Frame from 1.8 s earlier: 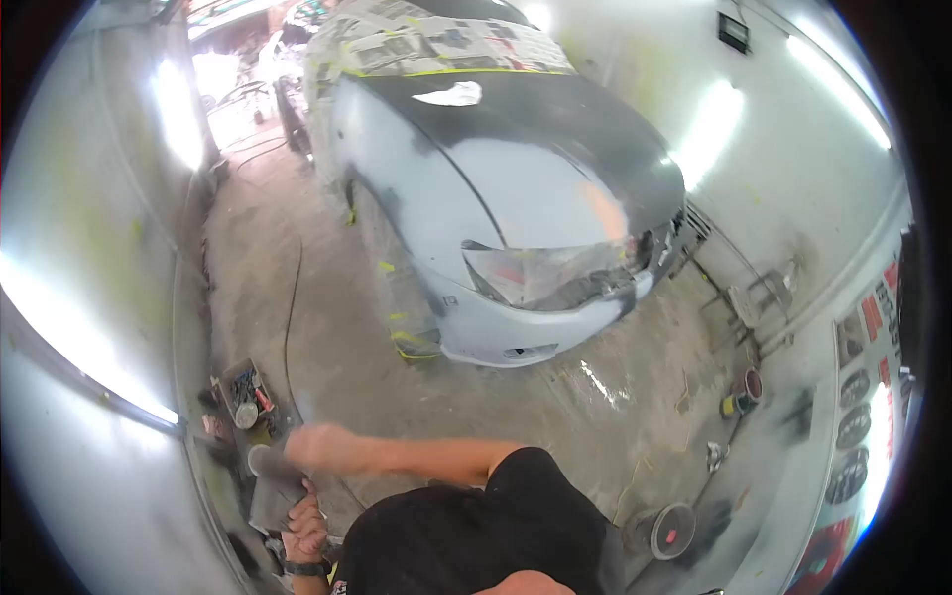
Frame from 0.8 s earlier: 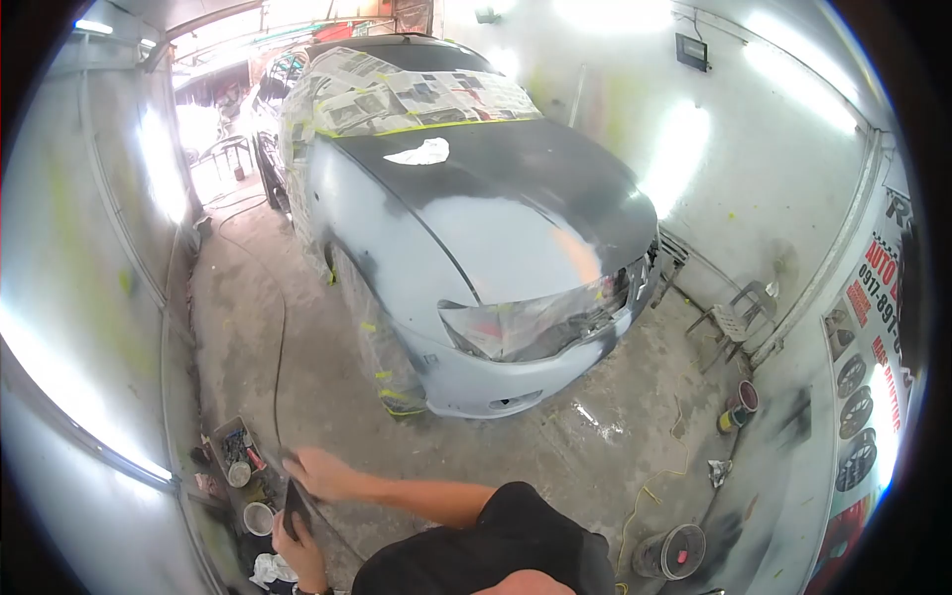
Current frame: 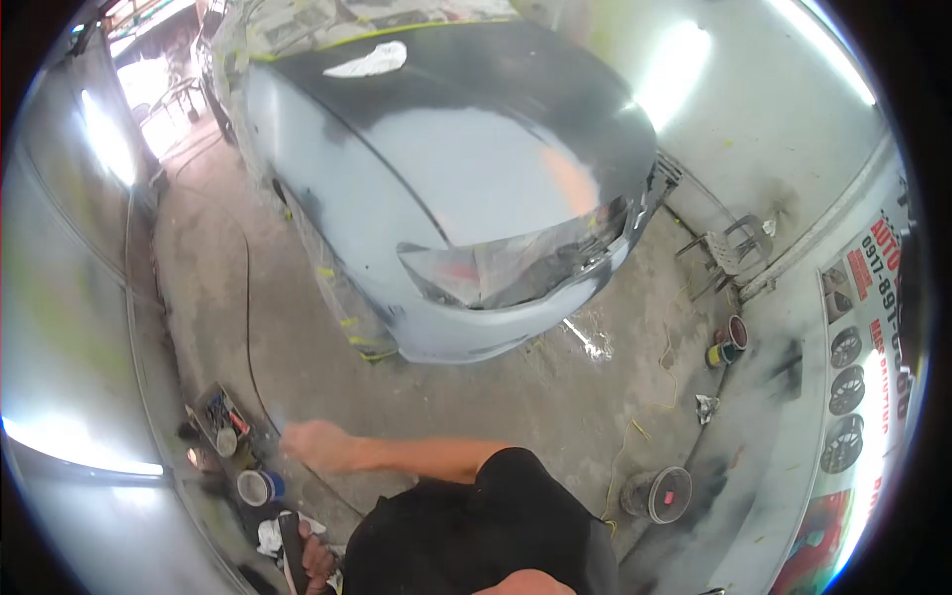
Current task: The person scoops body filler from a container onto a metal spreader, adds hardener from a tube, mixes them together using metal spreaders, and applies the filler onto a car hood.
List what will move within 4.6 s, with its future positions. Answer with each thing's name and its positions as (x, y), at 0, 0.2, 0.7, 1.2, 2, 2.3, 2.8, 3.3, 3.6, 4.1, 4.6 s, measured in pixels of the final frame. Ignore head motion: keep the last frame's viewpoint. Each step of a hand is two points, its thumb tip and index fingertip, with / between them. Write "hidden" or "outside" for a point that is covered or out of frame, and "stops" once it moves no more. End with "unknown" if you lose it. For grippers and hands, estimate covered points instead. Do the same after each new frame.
square metal spreader: (292, 547) (317, 564) (253, 524) (218, 525) (236, 496) (251, 484) (254, 527) (248, 528) (248, 529) (251, 524) (247, 519)
dark metal spreader: (268, 445) (285, 426) (218, 455) (220, 476) (222, 496) (234, 488) (239, 489) (235, 487) stops
left hand: (280, 534)/(290, 541) (299, 540)/(317, 551) (230, 516)/(245, 500) (208, 533)/(212, 522) (234, 505)/(238, 501) (251, 495)/(253, 491) (253, 534)/(253, 531) (247, 535)/(245, 532) (248, 536)/(245, 533) (249, 530)/(248, 526) (246, 524)/(245, 519)
right hand: (288, 457)/(295, 447) (295, 423)/(311, 440) (230, 449)/(241, 462) (193, 459)/(208, 467) (221, 483)/(233, 487) (226, 474)/(234, 479) (236, 485)/(232, 489) (250, 489)/(251, 491) (254, 490)/(253, 494) (224, 480)/(221, 480) (226, 482)/(224, 485)

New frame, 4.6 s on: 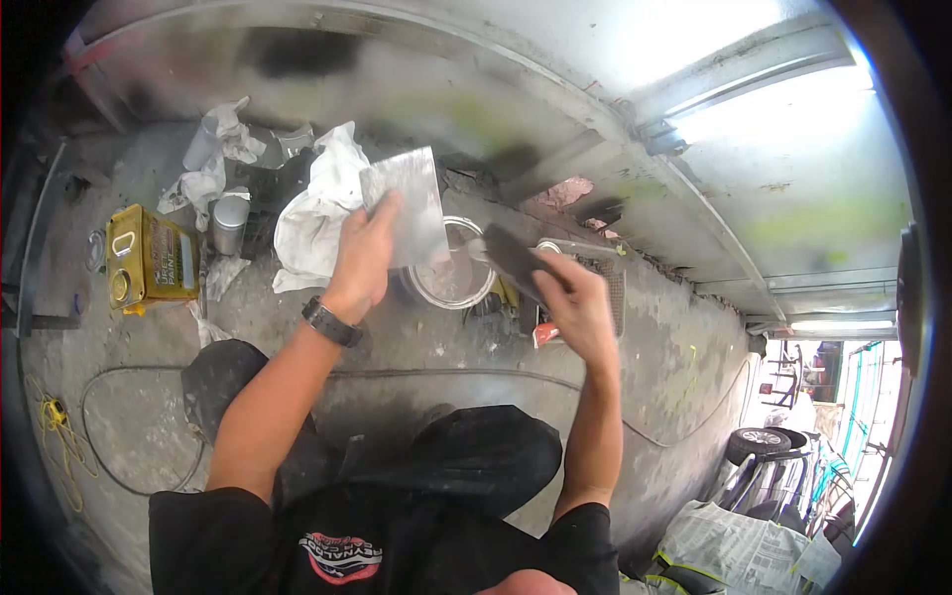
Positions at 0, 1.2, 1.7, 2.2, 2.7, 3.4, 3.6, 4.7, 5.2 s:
square metal spreader: (406, 208) (392, 193) (407, 204) (407, 209) (436, 222) (433, 222) (462, 240) (434, 215) (447, 230)
dark metal spreader: (516, 262) (503, 263) (499, 277) (518, 275) (484, 266) (537, 279) (554, 276) (547, 281) (502, 292)
left hand: (396, 191)/(409, 199) (379, 171)/(402, 181) (400, 191)/(414, 196) (400, 194)/(413, 200) (418, 199)/(448, 208) (415, 198)/(435, 203) (440, 209)/(450, 249) (433, 207)/(444, 204) (449, 227)/(452, 242)
right hand: (541, 276)/(537, 256) (523, 274)/(518, 256) (521, 288)/(519, 271) (538, 288)/(535, 276) (531, 309)/(523, 281) (537, 314)/(520, 285) (543, 301)/(543, 266) (536, 315)/(540, 268) (508, 331)/(480, 294)

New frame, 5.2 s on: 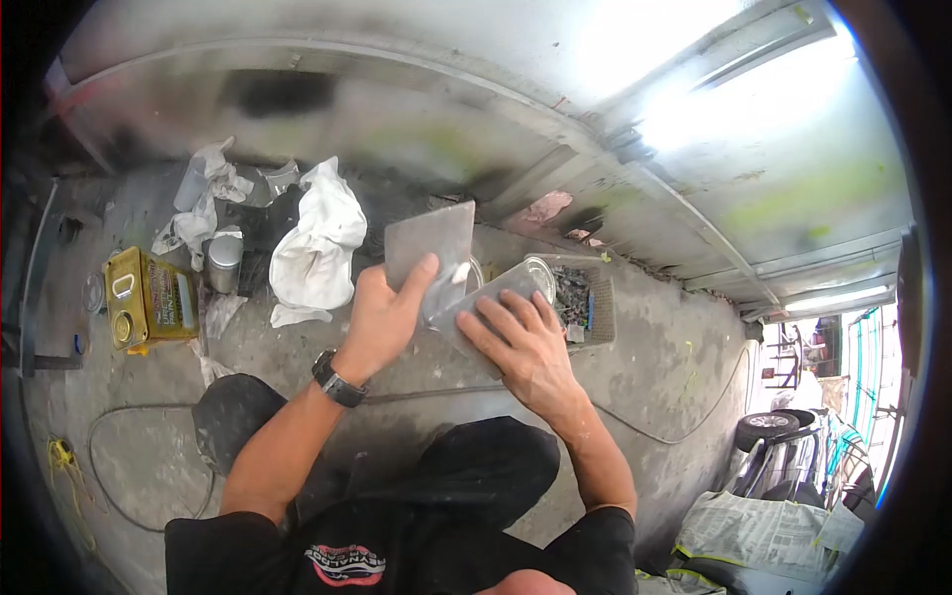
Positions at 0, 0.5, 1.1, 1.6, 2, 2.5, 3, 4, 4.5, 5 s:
square metal spreader: (431, 259) (362, 217) (353, 213) (423, 242) (408, 235) (433, 259) (445, 296) (444, 274) (440, 281) (456, 300)
dark metal spreader: (488, 311) (478, 296) (479, 316) (504, 258) (485, 321) (503, 301) (488, 246) (486, 221) (494, 243) (508, 261)
red hardener tube: (522, 336) (522, 336) (522, 336) (522, 336) (522, 336) (522, 336) (522, 336) (560, 335) (546, 342) (549, 344)
left hand: (433, 256)/(437, 269) (352, 202)/(378, 216) (349, 201)/(375, 222) (415, 226)/(430, 246) (385, 214)/(414, 219) (414, 240)/(431, 231) (436, 277)/(439, 270) (434, 255)/(444, 252) (433, 259)/(447, 260) (457, 276)/(470, 279)
right hand: (497, 347)/(467, 315) (490, 310)/(477, 283) (482, 332)/(465, 307) (514, 289)/(500, 247) (497, 349)/(478, 311) (508, 326)/(506, 283) (546, 297)/(542, 289) (565, 312)/(556, 308) (564, 303)/(544, 305) (539, 325)/(532, 328)

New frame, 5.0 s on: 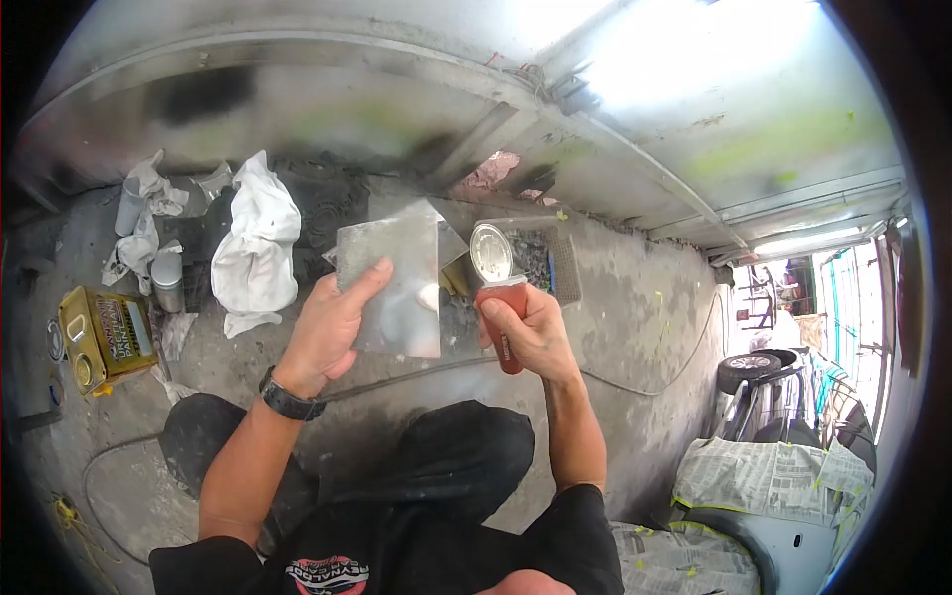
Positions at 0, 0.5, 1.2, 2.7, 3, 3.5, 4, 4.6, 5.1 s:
square metal spreader: (390, 287) (410, 307) (412, 313) (389, 272) (385, 276) (491, 445) hidden hidden hidden
dark metal spreader: (442, 235) (438, 237) (433, 241) (403, 212) (400, 205) (649, 355) hidden hidden hidden
red hardener tube: (503, 320) (488, 312) (491, 296) (503, 309) stops
left hand: (386, 261)/(403, 261) (408, 285)/(421, 286) (413, 290)/(427, 292) (390, 257)/(396, 261) (389, 259)/(390, 269) (526, 380)/(465, 372) unknown
right hand: (488, 301)/(481, 304) (466, 316)/(457, 314) (490, 304)/(493, 304) (466, 304)/(456, 274) (495, 306)/(491, 293) (531, 516)/(487, 534) unknown

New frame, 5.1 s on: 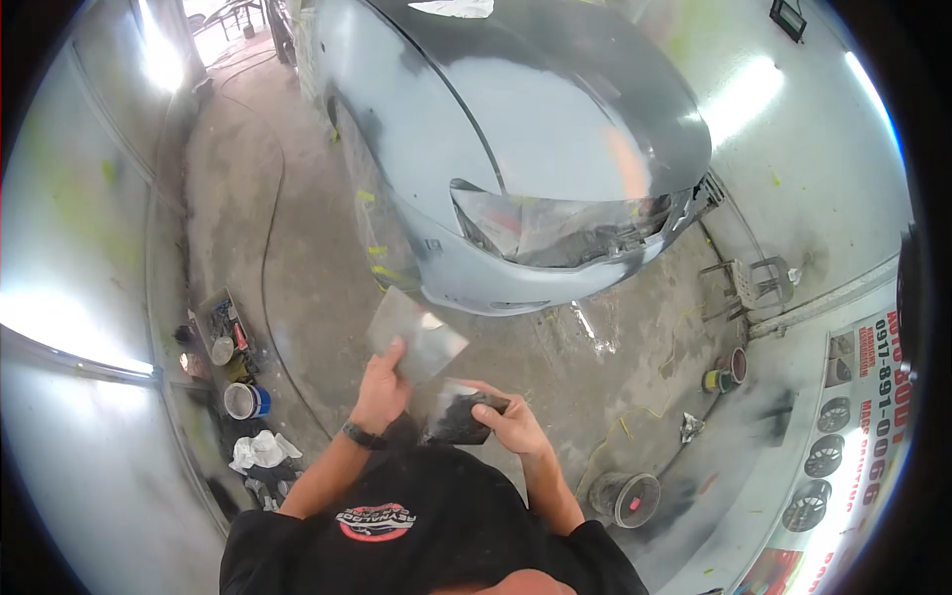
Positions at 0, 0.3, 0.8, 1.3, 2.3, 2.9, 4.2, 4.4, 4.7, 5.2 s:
square metal spreader: (415, 335) (471, 305) (558, 319) (608, 301) (575, 287) (555, 294) (514, 278) (517, 272) (577, 319) (619, 331)
dark metal spreader: (461, 414) (484, 369) (559, 360) (612, 345) (584, 332) (563, 342) (518, 347) (540, 363) (623, 347) (624, 393)
left hand: (394, 339)/(411, 328) (451, 314)/(464, 312) (439, 386)/(450, 365) (428, 109)/(404, 100) (487, 359)/(493, 362) (463, 228)/(415, 201) (496, 289)/(505, 310) (489, 265)/(511, 279) (574, 304)/(580, 320) (614, 313)/(612, 329)
right hand: (476, 406)/(465, 388) (491, 367)/(487, 346) (571, 358)/(567, 352) (627, 339)/(621, 339) (599, 322)/(595, 322) (579, 337)/(574, 333) (544, 342)/(535, 335) (570, 355)/(561, 345) (626, 370)/(627, 339) (621, 415)/(614, 394)

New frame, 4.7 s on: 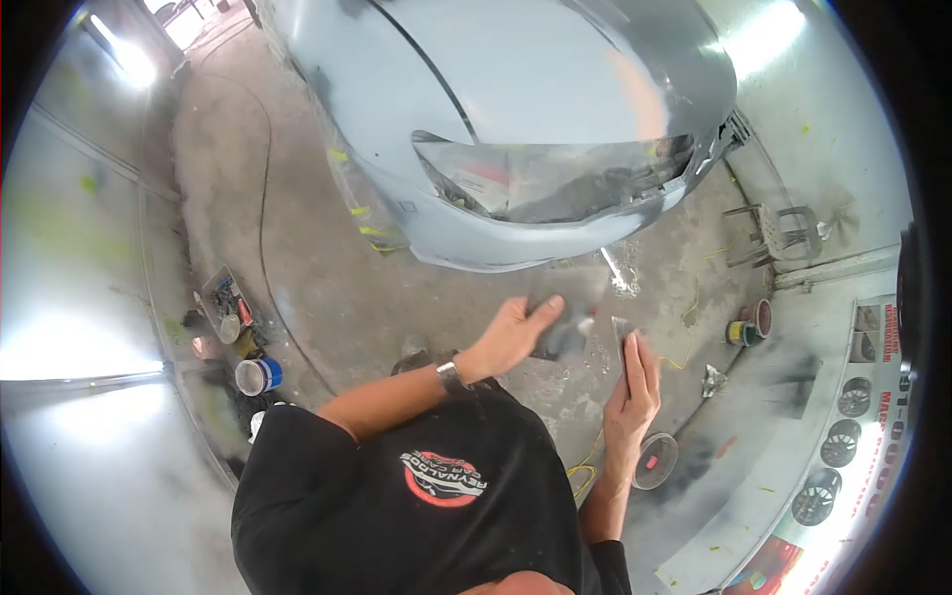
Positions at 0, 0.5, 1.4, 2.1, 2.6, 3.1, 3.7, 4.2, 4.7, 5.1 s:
square metal spreader: (565, 312) (623, 322) (648, 323) (669, 331) (661, 309) (655, 304) (646, 325) (665, 350) (711, 304) (748, 280)
dark metal spreader: (626, 347) (626, 393) (688, 364) (684, 357) (712, 367) (675, 355) (688, 365) (683, 380) (745, 370) (763, 302)
left hand: (560, 295)/(571, 310) (616, 303)/(615, 317) (660, 316)/(651, 319) (672, 335)/(657, 341) (668, 305)/(664, 302) (658, 309)/(657, 306) (652, 321)/(652, 316) (671, 353)/(641, 366) (715, 291)/(715, 296) (752, 272)/(748, 271)
right hand: (629, 375)/(630, 340) (622, 417)/(614, 396) (674, 393)/(686, 357) (680, 386)/(682, 354) (693, 402)/(717, 372) (665, 384)/(680, 351) (674, 397)/(695, 362) (664, 405)/(678, 379) (724, 394)/(744, 372) (747, 320)/(759, 295)

